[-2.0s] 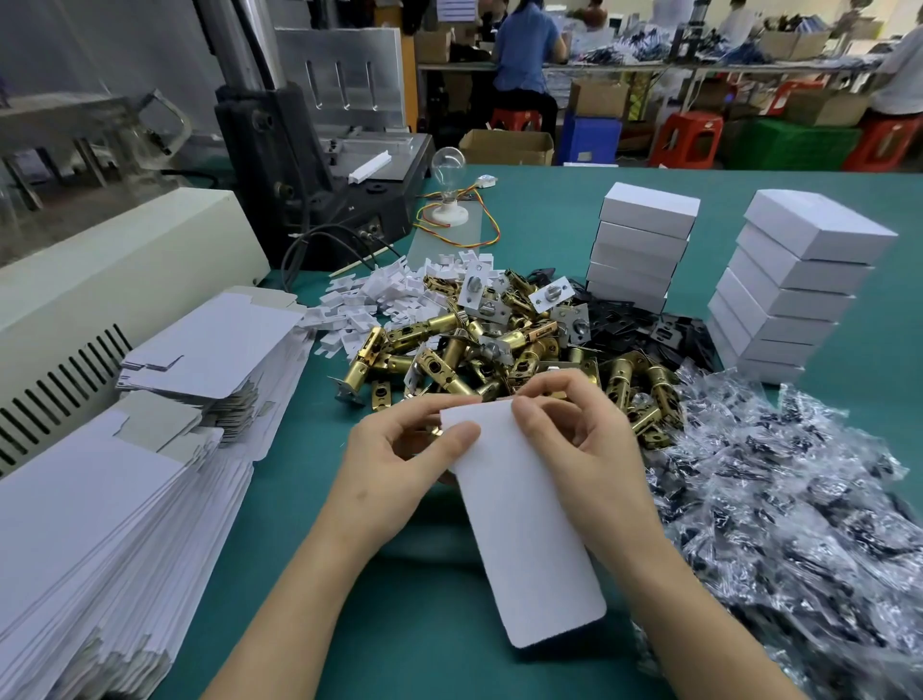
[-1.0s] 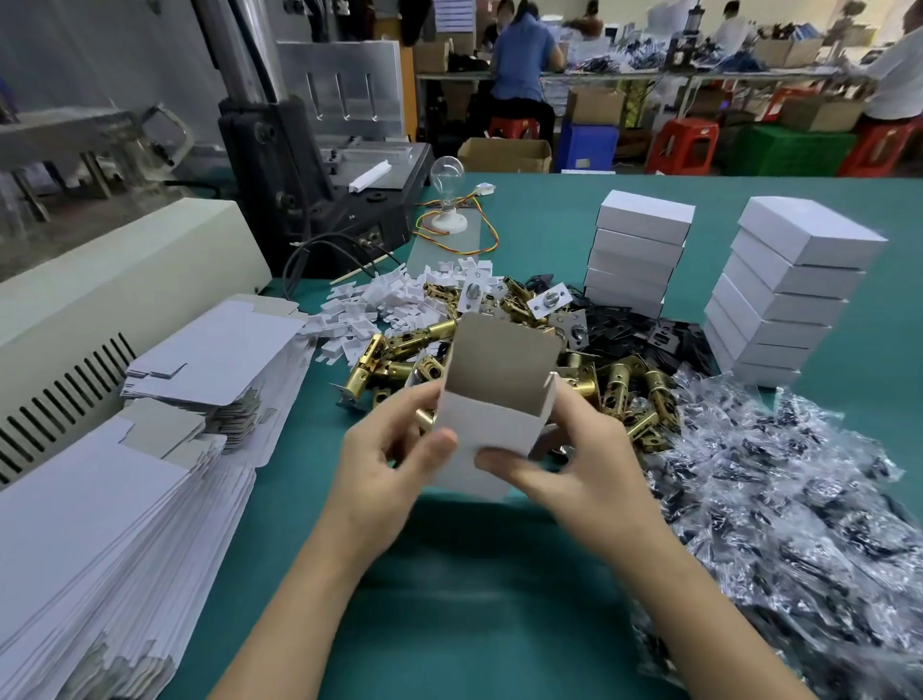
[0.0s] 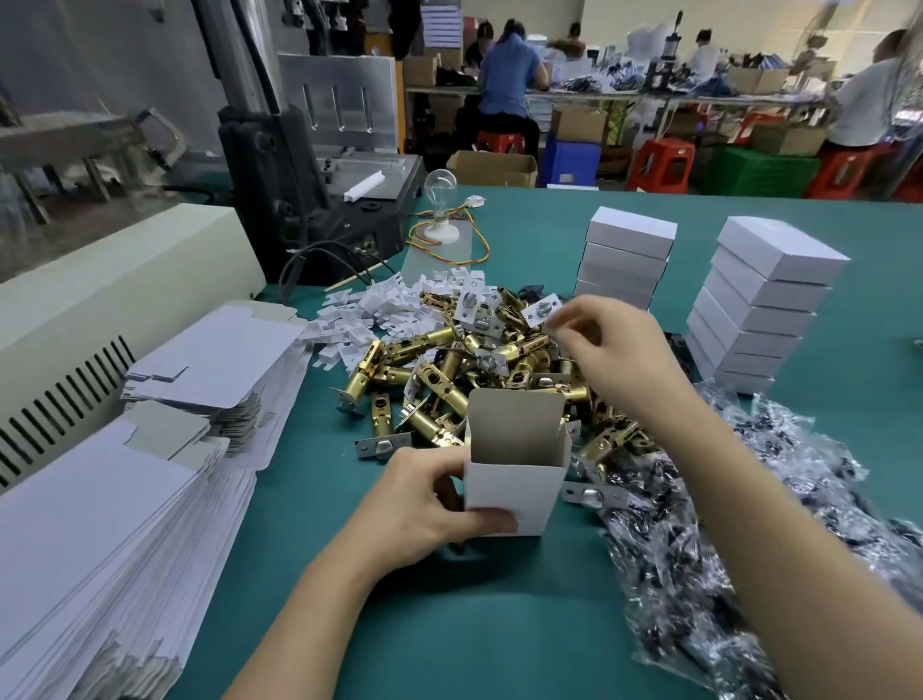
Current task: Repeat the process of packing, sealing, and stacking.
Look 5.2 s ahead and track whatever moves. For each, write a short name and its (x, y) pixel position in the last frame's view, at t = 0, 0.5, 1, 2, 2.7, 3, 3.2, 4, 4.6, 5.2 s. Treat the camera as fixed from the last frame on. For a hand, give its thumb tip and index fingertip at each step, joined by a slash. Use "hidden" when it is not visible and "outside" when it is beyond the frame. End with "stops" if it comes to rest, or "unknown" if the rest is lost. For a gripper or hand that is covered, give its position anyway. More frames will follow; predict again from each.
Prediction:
white cardboard box: (515, 469) (515, 466) (508, 457) (502, 458) (508, 454) (513, 452) (509, 444) (507, 449) (501, 460) (501, 447)
brass door latch: hidden (530, 344) (518, 323) hidden (516, 437) (519, 440) (513, 433) (512, 434) (510, 430) (508, 425)
small white plastic piece: hidden hidden hidden hidden hidden hidden hidden (428, 246) (489, 398) hidden
left hand: (517, 515)/(512, 472) (513, 515)/(514, 470) (507, 507)/(509, 462) (510, 504)/(503, 458) (510, 502)/(502, 460) (507, 503)/(501, 462) (503, 495)/(494, 463) (502, 496)/(499, 453) (506, 498)/(499, 449) (505, 497)/(499, 443)
right hand: (557, 327)/(540, 323) (538, 343)/(528, 330) (515, 280)/(532, 270) (481, 432)/(502, 399) (435, 265)/(452, 304) (400, 300)/(396, 307) (398, 303)/(397, 311) (437, 246)/(447, 221) (491, 387)/(486, 372) (499, 338)/(493, 348)

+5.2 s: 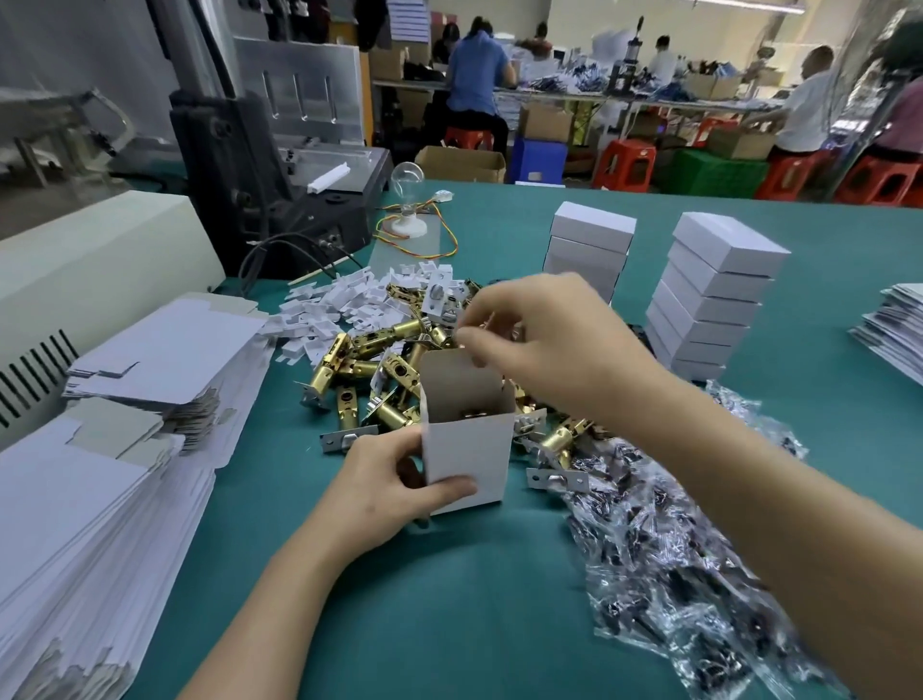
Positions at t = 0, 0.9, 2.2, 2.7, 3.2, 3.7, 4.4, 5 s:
black strike plate: hidden (575, 333) (581, 275) (474, 319) (459, 337) (451, 407) hidden hidden
right hand: (463, 326)/(457, 336) (577, 350)/(568, 324) (605, 262)/(580, 245) (525, 346)/(472, 319) (485, 310)/(493, 324) (437, 393)/(460, 394) (551, 465)/(592, 467) (581, 510)/(572, 503)

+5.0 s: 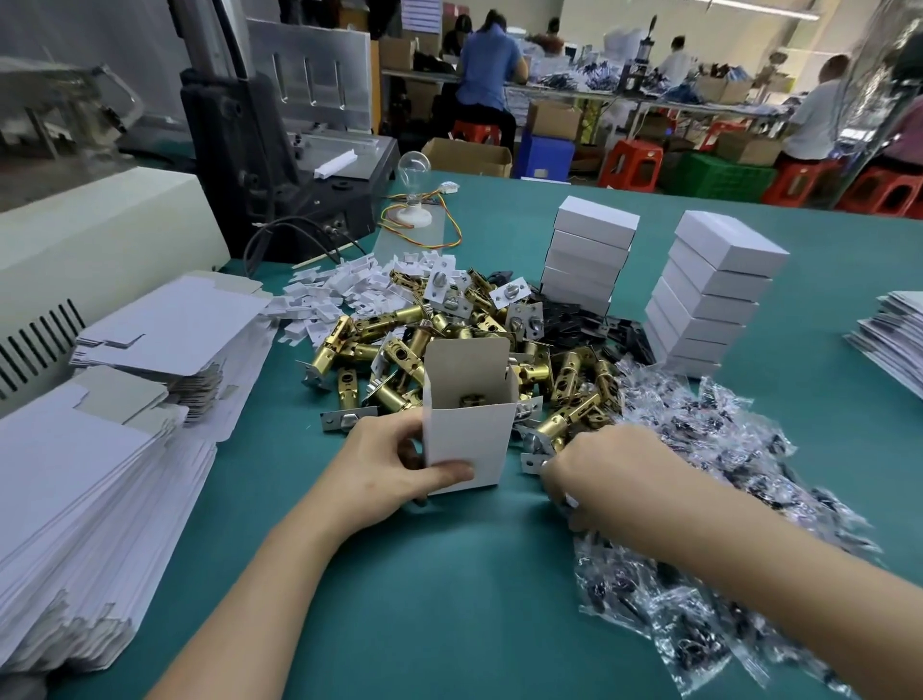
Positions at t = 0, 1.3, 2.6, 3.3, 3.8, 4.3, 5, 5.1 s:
white cardboard box: (469, 420) (462, 407) (472, 425) (473, 430) (472, 430) (469, 428) (442, 342) (477, 280)
left hand: (469, 471)/(468, 418) (448, 410)/(424, 344) (450, 403)/(445, 400) (441, 393)/(458, 382) (455, 413)/(455, 392) (452, 407)/(464, 385) (375, 348)/(380, 326) (379, 350)/(376, 325)
right hand: (573, 495)/(564, 488) (503, 365)/(514, 343) (498, 390)/(489, 373) (493, 392)/(482, 379) (492, 399)/(477, 385) (485, 406)/(474, 383) (444, 397)/(466, 317) (476, 334)/(497, 264)

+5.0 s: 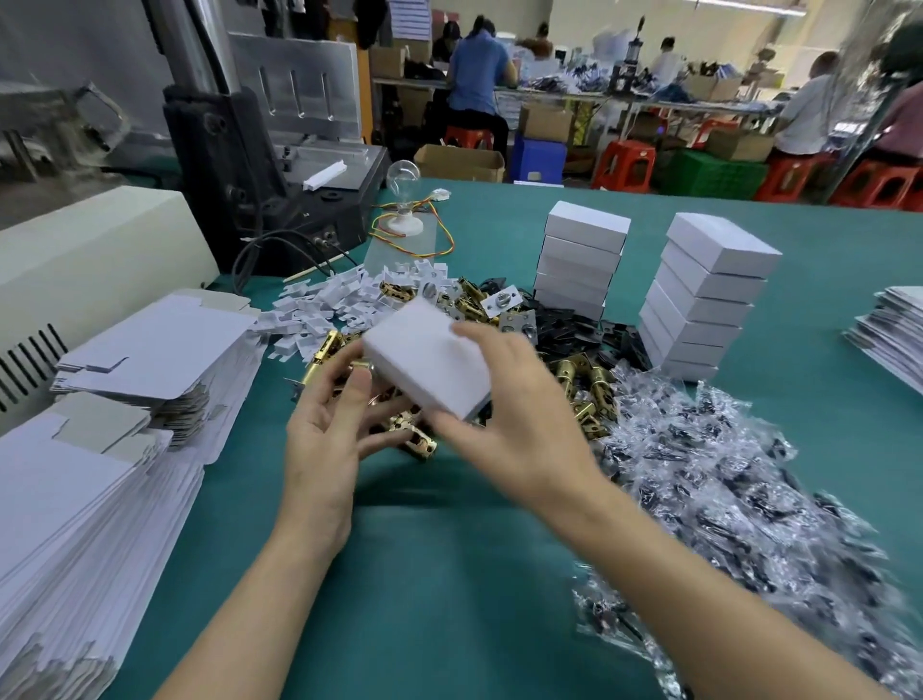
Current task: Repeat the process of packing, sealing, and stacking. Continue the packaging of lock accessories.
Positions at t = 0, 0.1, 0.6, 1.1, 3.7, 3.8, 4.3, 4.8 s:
white cardboard box: (428, 358) (461, 293) (595, 180) (583, 203) (592, 209) stops
white cardboard box: (164, 342) (164, 342) (164, 342) (164, 342) (408, 429) (402, 423) (422, 451) (418, 439)
left hand: (360, 366)/(367, 342) (364, 368)/(362, 341) (382, 382)/(380, 361) (396, 393)/(411, 380) (398, 417)/(454, 415) (417, 428)/(455, 415) (460, 457)/(471, 405) (450, 453)/(456, 393)
right hand: (433, 413)/(454, 331) (465, 347)/(484, 275) (602, 204)/(606, 161) (595, 225)/(593, 197) (474, 374)/(501, 329) (463, 385)/(478, 339) (435, 416)/(465, 387) (423, 432)/(446, 382)

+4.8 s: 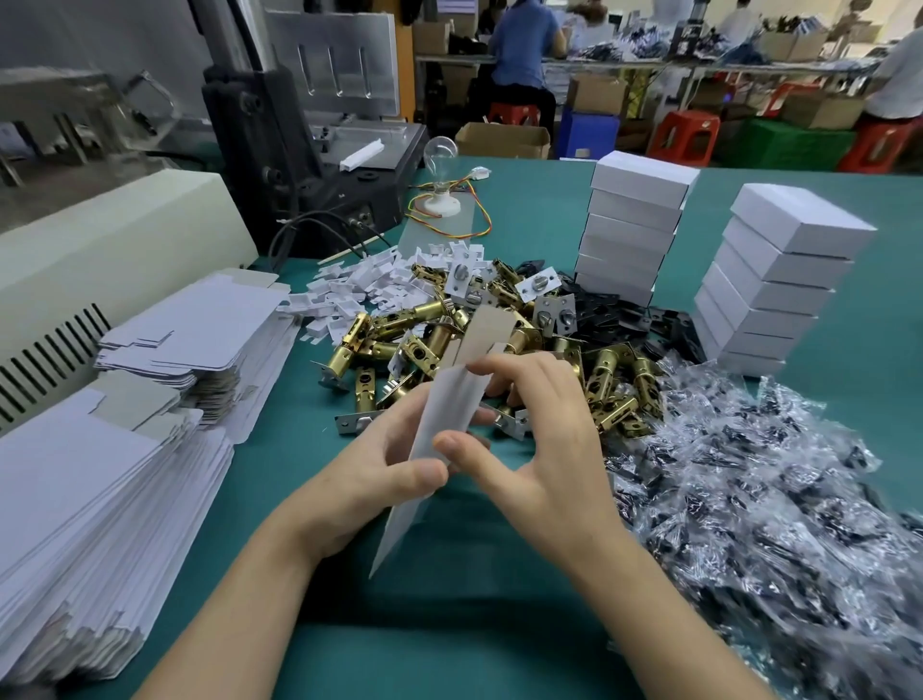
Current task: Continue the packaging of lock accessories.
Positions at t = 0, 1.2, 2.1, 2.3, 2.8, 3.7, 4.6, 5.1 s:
white cardboard box: (443, 429) (467, 436) (456, 419) (460, 421) (453, 475) (486, 506) (479, 518) (496, 496)
left hand: (468, 450)/(482, 383) (454, 412)/(474, 407) (434, 386)/(405, 314) (432, 391)/(414, 324) (417, 374)/(444, 372) (431, 382)/(450, 396) (441, 395)/(441, 411) (438, 386)/(463, 374)
right hand: (441, 425)/(471, 371) (486, 393)/(477, 391) (483, 393)/(503, 323) (484, 389)/(502, 328) (490, 389)/(488, 387) (477, 402)/(470, 378) (459, 424)/(475, 366) (500, 384)/(499, 379)

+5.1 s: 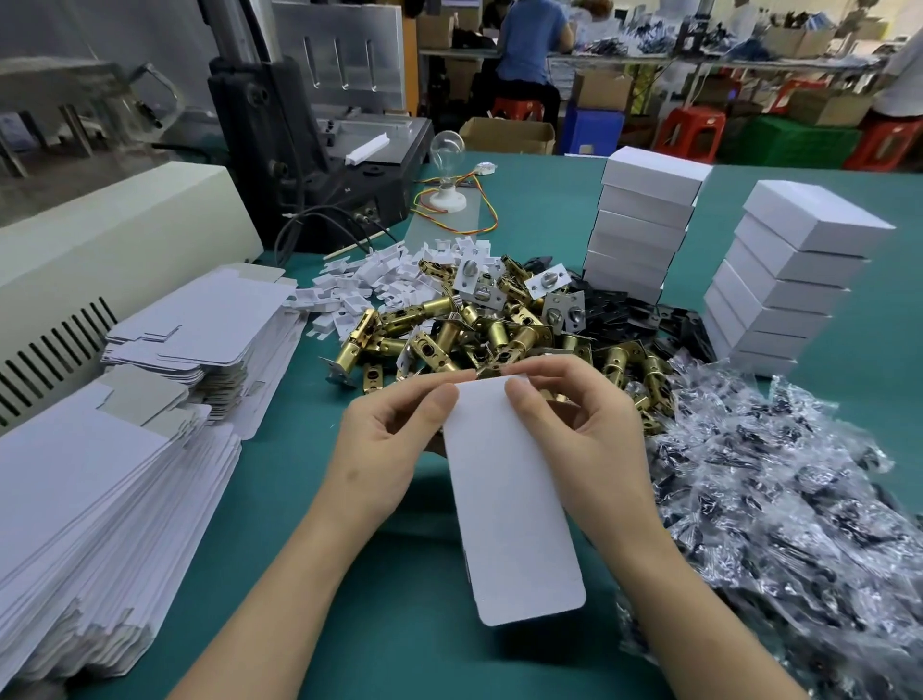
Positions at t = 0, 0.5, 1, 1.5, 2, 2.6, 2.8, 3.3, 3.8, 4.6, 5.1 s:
white cardboard box: (509, 495) (427, 440) (461, 411) (488, 451) (488, 448) (476, 428) (476, 435) (483, 440) (503, 436) stops
brass door latch: (518, 345) (518, 345) (518, 345) (518, 345) (510, 342) (503, 276) (484, 357) hidden hidden (493, 430) (497, 436)
small white plastic piece: hidden hidden hidden hidden hidden hidden hidden hidden hidden (411, 291) (401, 255)
left hand: (450, 384)/(475, 372) (406, 372)/(419, 412) (461, 428)/(460, 392) (505, 511)/(498, 469) (503, 503)/(495, 468) (504, 486)/(485, 416) (505, 490)/(490, 416) (509, 499)/(495, 438) (505, 500)/(495, 440) stops
right hand: (513, 382)/(512, 377) (466, 444)/(462, 381) (520, 379)/(495, 371) (544, 331)/(525, 312) (498, 323)/(482, 311) (555, 219)/(530, 192) (525, 307)/(502, 285) (490, 396)/(478, 400) (417, 250)/(415, 256) (417, 291)/(411, 288) (394, 239)/(399, 239)

